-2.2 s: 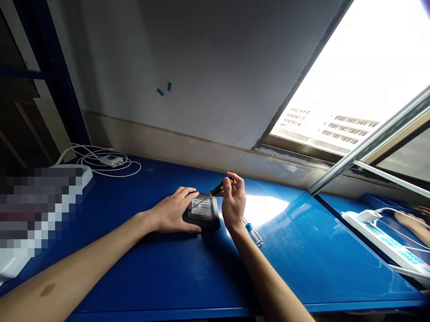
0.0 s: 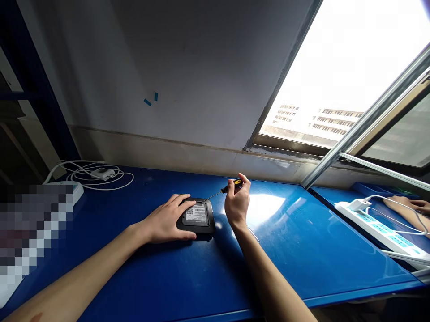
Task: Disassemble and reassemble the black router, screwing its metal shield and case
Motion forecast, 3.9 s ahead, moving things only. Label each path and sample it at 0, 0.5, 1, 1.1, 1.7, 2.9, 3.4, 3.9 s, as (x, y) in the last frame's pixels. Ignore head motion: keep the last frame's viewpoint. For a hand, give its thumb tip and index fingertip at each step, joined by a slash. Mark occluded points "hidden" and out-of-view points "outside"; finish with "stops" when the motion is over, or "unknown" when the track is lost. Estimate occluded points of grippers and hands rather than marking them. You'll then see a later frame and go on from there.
right hand: (231, 179)/(238, 174) (230, 180)/(236, 172) (241, 179)/(244, 172) (240, 179)/(244, 172) (243, 181)/(241, 174) (240, 179)/(240, 174) (233, 179)/(241, 170) (228, 180)/(235, 170)

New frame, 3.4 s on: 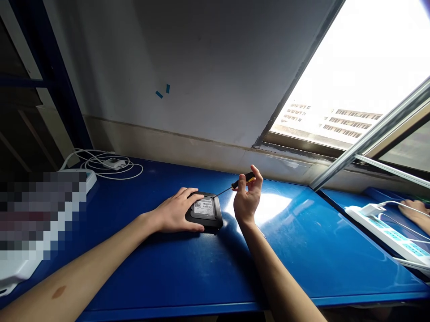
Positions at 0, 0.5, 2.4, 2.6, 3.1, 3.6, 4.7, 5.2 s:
black and yellow screwdriver: (234, 185) (232, 190) (232, 193) (233, 193) (234, 193) (232, 192) (217, 190) (217, 191)
right hand: (243, 175)/(252, 166) (238, 176)/(245, 167) (242, 176)/(241, 170) (246, 176)/(241, 171) (247, 176)/(241, 171) (243, 176)/(239, 169) (224, 178)/(229, 171) (222, 179)/(229, 172)

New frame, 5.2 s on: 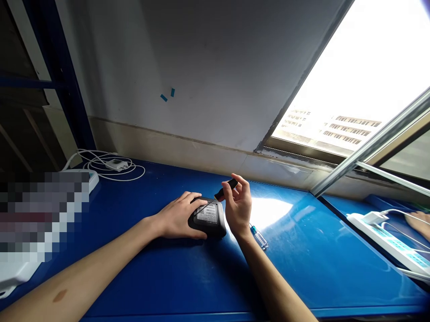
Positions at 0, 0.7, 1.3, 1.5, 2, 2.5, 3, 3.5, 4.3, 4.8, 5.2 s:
black router case with green circuit board: (211, 230) (210, 230) (210, 230) (210, 230) (209, 231) (209, 232) (209, 235) (210, 234) (211, 238) stops
black and yellow screwdriver: (220, 195) (220, 195) (220, 194) (220, 195) (219, 194) (232, 195) (226, 210) stops
clear blue-handled screwdriver: (254, 231) (254, 231) (254, 231) (254, 231) (254, 231) (254, 231) (253, 229) (251, 228) (247, 235) stops
right hand: (225, 183)/(232, 176) (234, 182)/(230, 176) (230, 182)/(228, 176) (235, 182)/(230, 175) (225, 185)/(230, 173) (228, 187)/(231, 180) (235, 194)/(236, 188) (268, 236)/(268, 233) (278, 239)/(268, 229) (274, 236)/(264, 226) (274, 235)/(265, 226)

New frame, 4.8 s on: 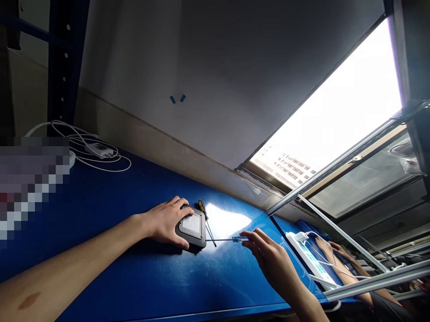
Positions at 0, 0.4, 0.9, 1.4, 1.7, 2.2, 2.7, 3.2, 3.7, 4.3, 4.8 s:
clear blue-handled screwdriver: (234, 239) (235, 238) (233, 231) (234, 227) (240, 229) (233, 247) (238, 232) (234, 225) (232, 227) (225, 242) (234, 240)
right hand: (247, 243)/(239, 235) (247, 242)/(240, 234) (241, 228)/(233, 226) (232, 224)/(226, 225) (235, 227)/(229, 227) (236, 250)/(227, 245) (245, 236)/(234, 228) (243, 228)/(232, 223) (239, 229)/(231, 225) (231, 249)/(227, 243) (237, 237)/(235, 235)

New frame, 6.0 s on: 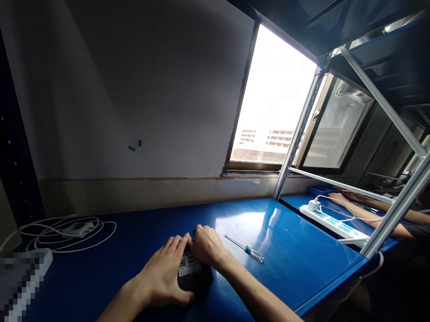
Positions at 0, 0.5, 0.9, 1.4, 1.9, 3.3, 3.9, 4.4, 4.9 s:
black router cover with label and metal shield: (191, 266) (187, 263) (188, 258) (184, 256) (184, 256) (185, 251) (190, 243) (192, 230) (188, 237)
black router case with green circuit board: (196, 285) (192, 279) (190, 275) (187, 274) (159, 271) (126, 292) stops
left hand: (188, 301)/(189, 236) (182, 291)/(186, 236) (181, 284)/(188, 236) (178, 290)/(187, 232) (152, 308)/(163, 232) (180, 278)/(183, 226) (189, 270)/(192, 217) (203, 248)/(190, 211) (196, 257)/(184, 210)
right hand: (189, 234)/(196, 237) (190, 243)/(193, 237) (194, 293)/(187, 232) (191, 290)/(188, 234) (190, 289)/(190, 232) (192, 279)/(193, 226) (190, 278)/(199, 212) (186, 275)/(201, 210) (185, 278)/(195, 214)

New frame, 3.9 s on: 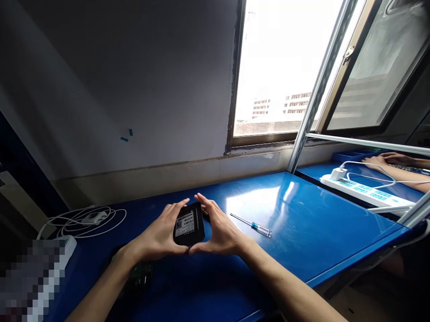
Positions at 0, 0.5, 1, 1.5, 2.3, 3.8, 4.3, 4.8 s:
black router cover with label and metal shield: (188, 224) (191, 212) (188, 219) (186, 221) (186, 225) (190, 225) (204, 261) (209, 259)
black and yellow screwdriver: (206, 214) (206, 214) (206, 214) (206, 214) (206, 214) hidden (209, 214) (218, 202)
left hand: (190, 249)/(190, 200) (201, 229)/(190, 194) (196, 237)/(183, 194) (190, 239)/(185, 195) (182, 243)/(179, 207) (185, 245)/(181, 204) (203, 294)/(196, 234) (212, 300)/(200, 239)
right hand: (189, 257)/(196, 194) (186, 254)/(200, 192) (186, 256)/(194, 197) (186, 256)/(191, 199) (193, 250)/(193, 200) (207, 216)/(200, 214) (207, 216)/(200, 209) (217, 202)/(218, 183)

